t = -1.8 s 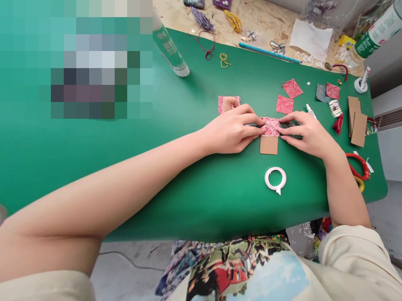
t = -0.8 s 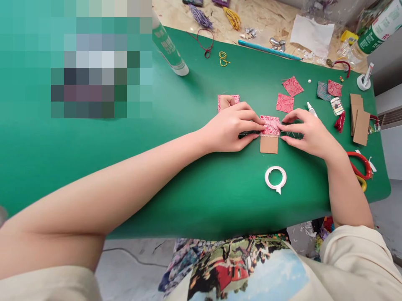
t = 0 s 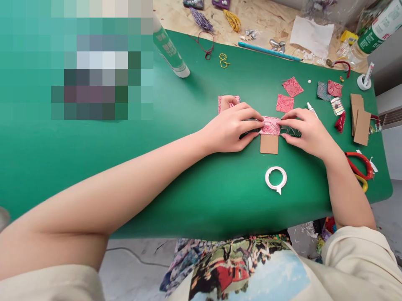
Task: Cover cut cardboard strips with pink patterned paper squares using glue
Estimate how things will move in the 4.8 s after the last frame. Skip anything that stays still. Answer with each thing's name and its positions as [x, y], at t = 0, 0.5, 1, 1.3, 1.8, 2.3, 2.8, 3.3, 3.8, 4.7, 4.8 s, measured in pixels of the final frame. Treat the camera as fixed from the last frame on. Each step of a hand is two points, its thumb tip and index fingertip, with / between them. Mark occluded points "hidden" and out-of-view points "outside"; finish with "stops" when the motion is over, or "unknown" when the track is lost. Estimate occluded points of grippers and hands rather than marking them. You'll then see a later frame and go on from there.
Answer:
left hand: [258, 132]/[264, 131] [258, 131]/[261, 133] [257, 127]/[264, 126] [258, 128]/[265, 126] [257, 128]/[264, 123] [258, 133]/[264, 128] [257, 135]/[264, 130] [257, 129]/[264, 125] stops

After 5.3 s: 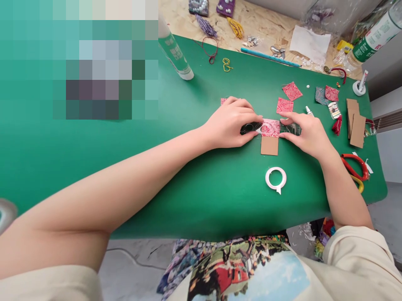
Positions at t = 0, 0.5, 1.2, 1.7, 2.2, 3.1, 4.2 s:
clear plastic ruler: [271, 129] [271, 131] [271, 129] [271, 126] [272, 124] [270, 130] [333, 57]
right hand: [280, 134]/[275, 115] [278, 137]/[276, 121] [279, 134]/[276, 119] [281, 134]/[277, 117] [280, 131]/[278, 119] [279, 136]/[275, 123] [323, 103]/[340, 82]

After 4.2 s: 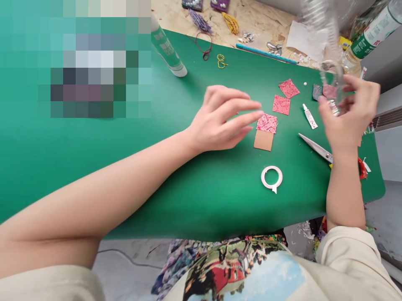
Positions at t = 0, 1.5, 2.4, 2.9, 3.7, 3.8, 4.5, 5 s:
cardboard strip half covered with pink patterned paper: [266, 132] [266, 132] [262, 137] [260, 140] [260, 123] [256, 118] [255, 120] [257, 123]
clear plastic ruler: [327, 48] [368, 124] [362, 125] stops
left hand: [250, 130]/[260, 117] [252, 145]/[263, 141] unknown
right hand: [320, 100]/[337, 79] [370, 134]/[369, 128] [395, 105]/[401, 95] [272, 121]/[266, 122] [267, 124]/[271, 128] [266, 127]/[268, 137] [267, 129]/[265, 135] [265, 128]/[269, 130]

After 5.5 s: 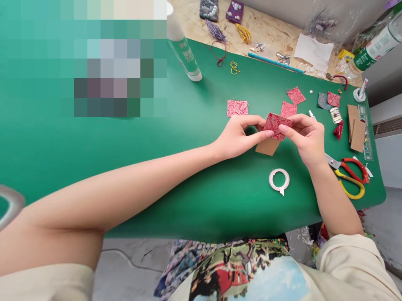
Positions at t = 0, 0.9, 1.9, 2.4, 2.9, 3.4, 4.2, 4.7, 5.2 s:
cardboard strip half covered with pink patterned paper: [273, 135] [278, 129] [275, 124] [269, 123] [271, 121] [272, 122] [268, 122] stops
pink patterned paper square: [237, 109] [238, 109] [268, 140] [265, 138] [267, 139] [268, 139] [277, 144] stops
left hand: [281, 135]/[268, 137] [254, 109]/[242, 98] [271, 135]/[264, 124] [271, 133]/[259, 119] [276, 131]/[264, 124] [276, 130]/[263, 123] [274, 122]/[253, 120] [274, 120]/[252, 121] [270, 121]/[249, 117]
right hand: [277, 128]/[282, 125] [281, 121]/[287, 117] [278, 120]/[286, 105] [265, 136]/[272, 118] [268, 134]/[274, 120] [269, 132]/[274, 120] [270, 124]/[276, 126] [275, 119]/[281, 129] [294, 110]/[292, 124]

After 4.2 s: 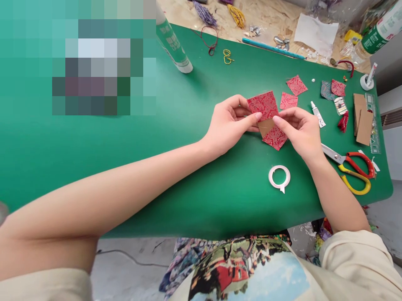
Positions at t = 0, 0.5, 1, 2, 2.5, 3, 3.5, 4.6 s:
cardboard strip half covered with pink patterned paper: [266, 115] [265, 115] [264, 114] [264, 113] [264, 111] [262, 108] [265, 109] [268, 101]
left hand: [272, 115]/[250, 114] [271, 113]/[248, 114] [268, 114]/[245, 110] [264, 111]/[241, 108] [266, 110]/[242, 107] [261, 108]/[240, 106] [266, 110]/[241, 107] [273, 120]/[252, 109]
right hand: [268, 117]/[275, 120] [274, 111]/[280, 122] [294, 101]/[293, 117] [273, 118]/[268, 119] [264, 123]/[280, 119] [300, 95]/[300, 116] [289, 104]/[287, 104] [268, 123]/[271, 124]

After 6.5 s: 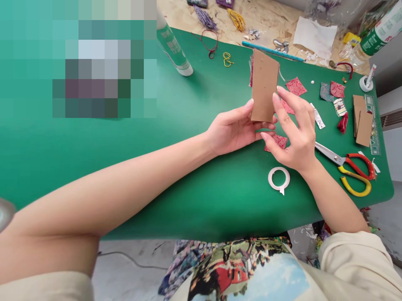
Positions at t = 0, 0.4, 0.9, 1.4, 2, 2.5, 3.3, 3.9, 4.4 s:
cardboard strip half covered with pink patterned paper: [264, 86] [271, 90] [272, 92] [270, 92] [269, 89] [273, 94] [273, 98] [274, 105] [278, 118]
left hand: [257, 101]/[272, 105] [256, 100]/[271, 109] [253, 98]/[266, 117] [252, 95]/[272, 106] [250, 95]/[269, 107] [258, 100]/[269, 119] [252, 97]/[266, 114] [254, 101]/[270, 116] [264, 112]/[273, 128]
right hand: [261, 134]/[257, 98] [262, 144]/[253, 107] [261, 162]/[249, 119] [259, 157]/[258, 102] [261, 170]/[248, 125] [265, 173]/[251, 127] [264, 167]/[256, 115] [303, 118]/[305, 85] [307, 108]/[299, 100]

